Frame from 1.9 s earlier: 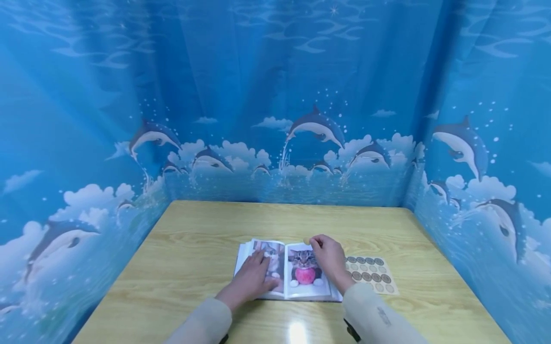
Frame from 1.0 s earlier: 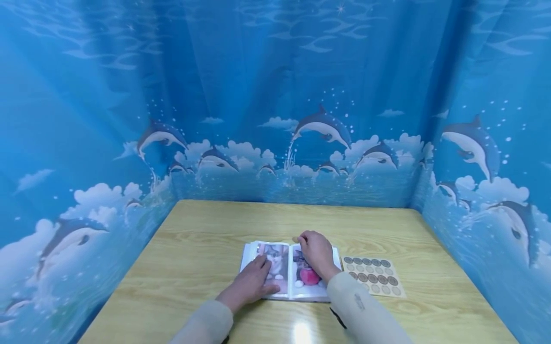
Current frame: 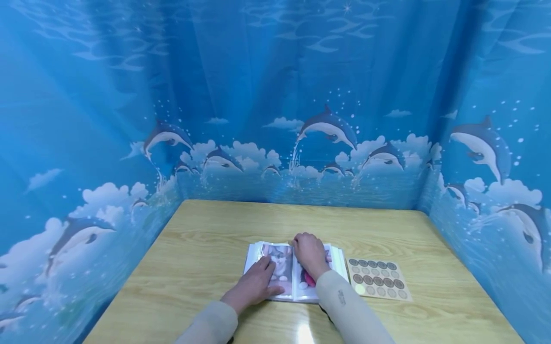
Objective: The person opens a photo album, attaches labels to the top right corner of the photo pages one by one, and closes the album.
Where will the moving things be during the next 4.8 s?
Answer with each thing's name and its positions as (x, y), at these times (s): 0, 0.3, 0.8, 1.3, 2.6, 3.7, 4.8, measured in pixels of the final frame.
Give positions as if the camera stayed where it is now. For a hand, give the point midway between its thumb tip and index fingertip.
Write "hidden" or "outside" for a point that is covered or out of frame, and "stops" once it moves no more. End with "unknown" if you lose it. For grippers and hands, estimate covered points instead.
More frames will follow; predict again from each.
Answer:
right hand: (292, 243) (291, 244) (286, 251) (284, 254) (281, 258) stops

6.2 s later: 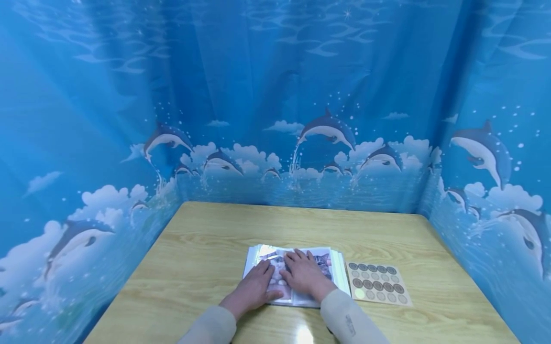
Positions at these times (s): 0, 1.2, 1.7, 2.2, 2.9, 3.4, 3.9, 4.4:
left hand: (277, 281) (277, 281) (277, 278) (277, 277) (276, 273) (277, 266) (292, 270) (318, 276)
right hand: (281, 263) (282, 264) (285, 265) (288, 265) (309, 264) (322, 264) (347, 263) (377, 270)

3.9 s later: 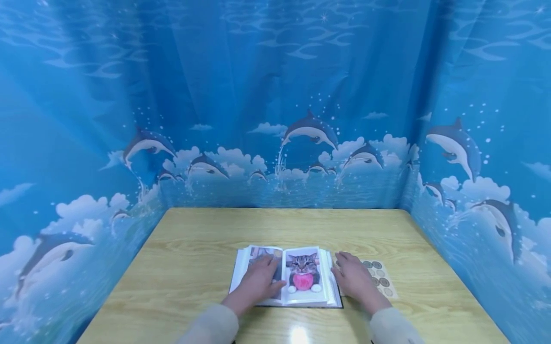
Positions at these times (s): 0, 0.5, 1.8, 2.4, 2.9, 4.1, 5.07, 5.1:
sheet of round stickers: (372, 277) (372, 277) (372, 277) (363, 276) (363, 272) (349, 247) (342, 255) (341, 256)
round tan sticker: (358, 290) (358, 290) (358, 290) (358, 290) (357, 283) (340, 259) (338, 264) (338, 264)
left hand: (281, 271) (306, 275) (338, 279) (337, 289) (338, 277) (331, 259) (332, 266) (332, 266)
right hand: (334, 261) (363, 266) (384, 272) (388, 281) (387, 273) (375, 252) (370, 253) (369, 253)

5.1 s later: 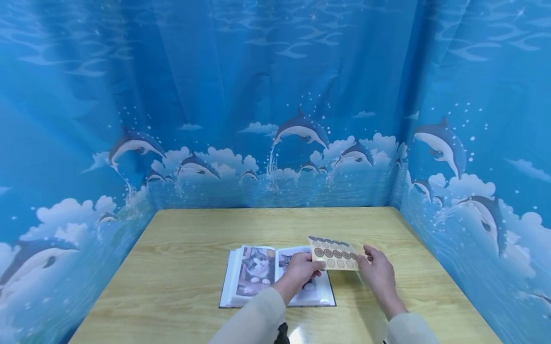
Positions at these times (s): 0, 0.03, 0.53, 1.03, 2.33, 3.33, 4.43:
sheet of round stickers: (334, 254) (333, 255) (323, 251) (322, 248) (325, 248) (328, 254) (354, 266)
round tan sticker: (331, 263) (331, 263) (329, 262) (327, 262) (328, 262) (341, 261) (344, 259)
right hand: (361, 251) (360, 251) (328, 263) (327, 264) (329, 266) (340, 262) (345, 260)

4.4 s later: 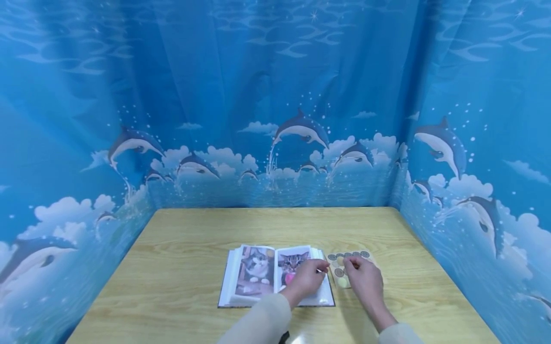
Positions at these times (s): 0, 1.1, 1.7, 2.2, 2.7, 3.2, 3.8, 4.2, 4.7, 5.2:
round tan sticker: (343, 259) (329, 259) (318, 254) (313, 253) (310, 250) (308, 249) (306, 249) (304, 251) hidden hidden
left hand: (326, 271) (295, 283) (295, 285) (295, 282) stops
right hand: (345, 260) (330, 258) (320, 255) (315, 252) (313, 250) (309, 248) (306, 249) (303, 252) (301, 256) (298, 262)

